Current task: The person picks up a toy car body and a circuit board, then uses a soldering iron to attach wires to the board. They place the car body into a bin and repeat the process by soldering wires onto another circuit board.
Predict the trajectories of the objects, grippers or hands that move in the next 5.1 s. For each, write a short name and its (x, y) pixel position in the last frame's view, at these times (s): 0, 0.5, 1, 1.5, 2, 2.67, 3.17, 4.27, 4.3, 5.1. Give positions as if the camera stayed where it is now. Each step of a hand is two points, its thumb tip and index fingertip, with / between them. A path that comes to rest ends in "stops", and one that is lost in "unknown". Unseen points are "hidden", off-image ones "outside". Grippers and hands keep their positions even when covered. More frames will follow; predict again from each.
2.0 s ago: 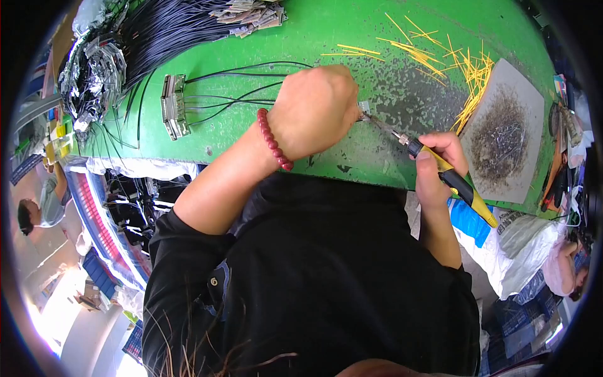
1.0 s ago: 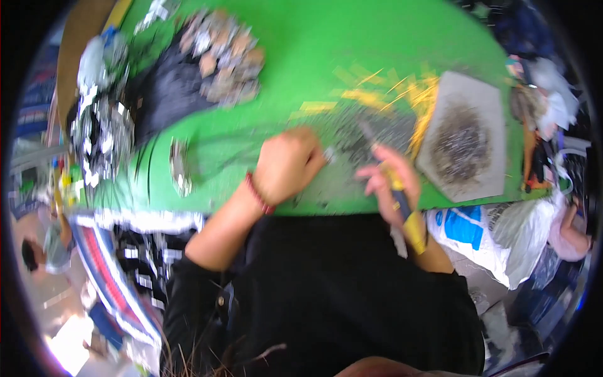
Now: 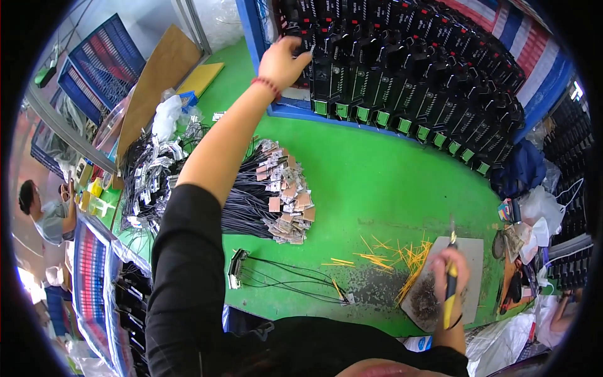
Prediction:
yellow and black soldering iron: (451, 281) (422, 309) (407, 327) (434, 291) (434, 266) (440, 262) (424, 302) (376, 320) stops
black toy car body: (300, 61) (306, 83) (246, 79) (270, 269) (342, 282) (340, 258) (334, 266) stops
left hand: (309, 55)/(297, 43) (308, 40)/(301, 36) (233, 13)/(228, 7) (271, 212)/(309, 186) (281, 297)/(293, 278) (321, 288)/(323, 279) (339, 299)/(338, 296) stops
right hand: (437, 261)/(443, 252) (408, 292)/(412, 285) (392, 308)/(395, 303) (378, 266)/(432, 223) (411, 232)/(423, 229) (422, 232)/(432, 225) (407, 271)/(423, 265) (360, 301)/(367, 292) (362, 302)/(368, 293) (357, 306)/(365, 296)

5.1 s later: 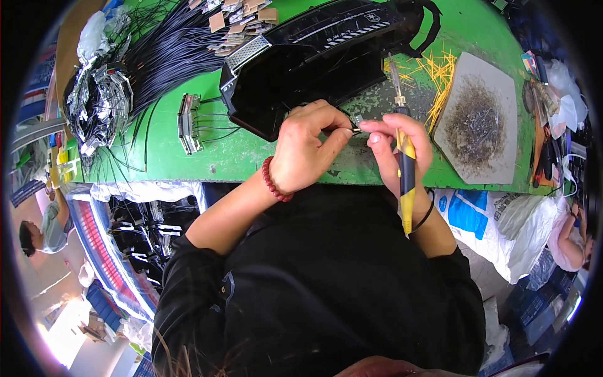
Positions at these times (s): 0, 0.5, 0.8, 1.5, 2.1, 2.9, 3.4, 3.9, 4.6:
yellow and black soldering iron: (406, 160) (408, 161) (400, 158) (401, 159) (403, 152) (391, 147) (383, 141) (379, 143) (505, 211)
right hand: (373, 136)/(383, 117) (375, 137)/(384, 123) (370, 135)/(374, 125) (369, 140)/(375, 125) (369, 133)/(377, 113) (356, 131)/(363, 115) (369, 132)/(359, 112) (362, 139)/(363, 110) (502, 187)/(505, 180)

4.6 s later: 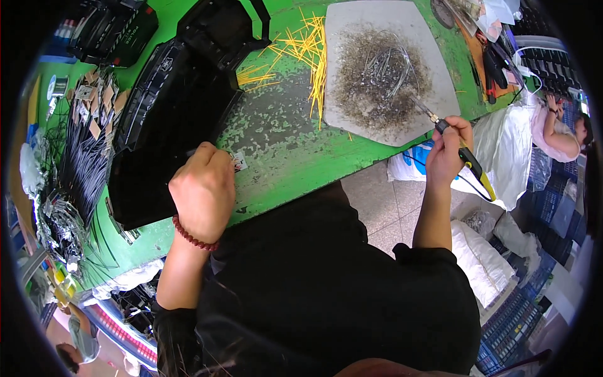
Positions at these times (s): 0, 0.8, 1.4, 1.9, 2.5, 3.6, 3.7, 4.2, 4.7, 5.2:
yellow and black soldering iron: (462, 151) (452, 148) (396, 157) (326, 164) (327, 166) (326, 171) (325, 171) (321, 179) (321, 163) (282, 170)
right hand: (447, 127)/(447, 117) (437, 131)/(440, 124) (370, 148)/(370, 135) (293, 165)/(296, 149) (300, 166)/(302, 150) (297, 171)/(300, 154) (299, 171)/(304, 153) (293, 182)/(298, 160) (293, 164)/(300, 132) (250, 154)/(248, 142)

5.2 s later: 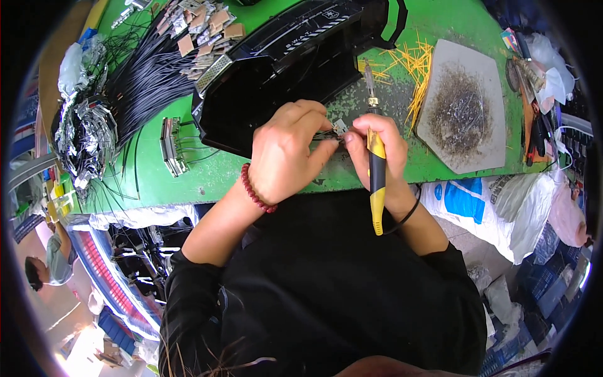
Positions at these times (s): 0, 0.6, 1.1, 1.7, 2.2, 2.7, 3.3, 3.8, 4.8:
yellow and black soldering iron: (376, 156) (370, 157) (372, 157) (372, 158) (380, 158) (414, 150) (384, 166) (398, 148) (406, 150)
black toy car body: (287, 71) (287, 71) (287, 55) (286, 95) stops
small circuit board with wires: (339, 128) (342, 119) (343, 118) (344, 119) (347, 120) (344, 121) (344, 121) (355, 134) (351, 126)
left hand: (327, 141)/(325, 129) (331, 147)/(339, 131) (316, 102)/(326, 83) (328, 106)/(337, 77) (336, 120)/(342, 99) (320, 104)/(329, 95) (334, 91)/(334, 74) (350, 139)/(354, 127) (346, 143)/(344, 139)
right hand: (348, 132)/(356, 120) (357, 142)/(349, 133) (357, 147)/(352, 136) (361, 144)/(352, 134) (362, 140)/(360, 130) (386, 133)/(394, 123) (343, 161)/(363, 139) (362, 132)/(374, 113) (364, 148)/(385, 112)

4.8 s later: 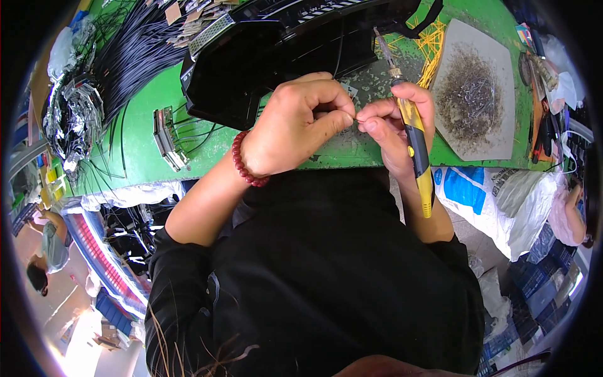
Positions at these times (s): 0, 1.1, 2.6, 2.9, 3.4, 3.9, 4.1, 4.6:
yellow and black soldering iron: (414, 130) (432, 149) (422, 161) (429, 163) (421, 153) (394, 114) (390, 129) (505, 111)
black toy car body: (292, 47) (292, 47) (292, 47) (292, 47) (292, 47) (292, 47) (267, 5) outside
small circuit board with wires: (353, 99) hidden hidden hidden hidden (350, 93) (324, 104) (450, 45)
chrome toy light bar with black wires: (169, 139) (169, 139) (169, 139) (169, 139) (169, 139) (169, 139) (169, 139) (190, 99)
left hand: (346, 118)/(345, 113) (329, 108)/(332, 107) (336, 99)/(333, 98) (338, 99)/(333, 98) (337, 98)/(332, 97) (327, 99)/(332, 74) (305, 98)/(321, 63) (258, 81)/(277, 61)
right hand: (367, 124)/(392, 86) (428, 142)/(411, 96) (394, 147)/(401, 133) (404, 147)/(410, 134) (395, 127)/(398, 106) (359, 96)/(370, 90) (342, 105)/(353, 89) (465, 53)/(514, 43)

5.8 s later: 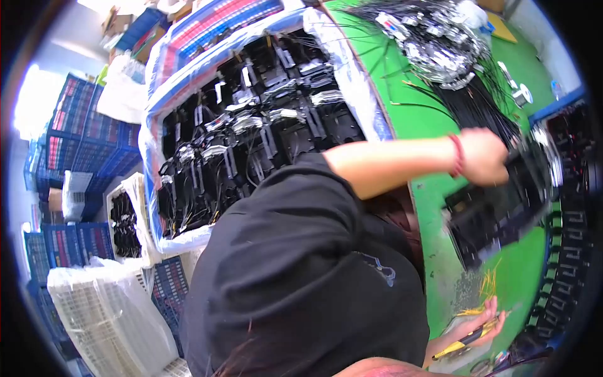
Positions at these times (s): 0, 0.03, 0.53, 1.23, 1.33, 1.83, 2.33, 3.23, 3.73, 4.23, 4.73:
yellow and black soldering iron: (468, 339) (468, 334) (461, 305) (461, 294) (458, 294) (456, 289) (451, 305) (477, 300) (452, 288) (443, 346) outside
black toy car body: (499, 205) (492, 184) (209, 89) (203, 107) (206, 112) (211, 111) hidden hidden hidden hidden hidden
chrome toy light bar with black wires: (548, 156) (535, 121) (229, 104) (207, 137) (209, 136) (215, 130) hidden hidden hidden hidden hidden
left hand: (496, 174)/(483, 166) (485, 153)/(470, 145) (195, 68)/(198, 67) (204, 93)/(206, 92) (209, 96)/(210, 96) (222, 97)/(205, 90) (213, 70)/(207, 69) (475, 247)/(494, 254) (447, 216)/(454, 217) (476, 254)/(479, 251) (453, 264)/(460, 268)
right hand: (492, 312)/(503, 311) (489, 306)/(502, 304) (472, 277)/(485, 271) (470, 266)/(482, 258) (467, 264)/(479, 256) (463, 259)/(474, 250) (464, 278)/(475, 273) (469, 281)/(483, 281) (456, 271)/(469, 267) (449, 334)/(457, 331) (432, 368)/(437, 368)

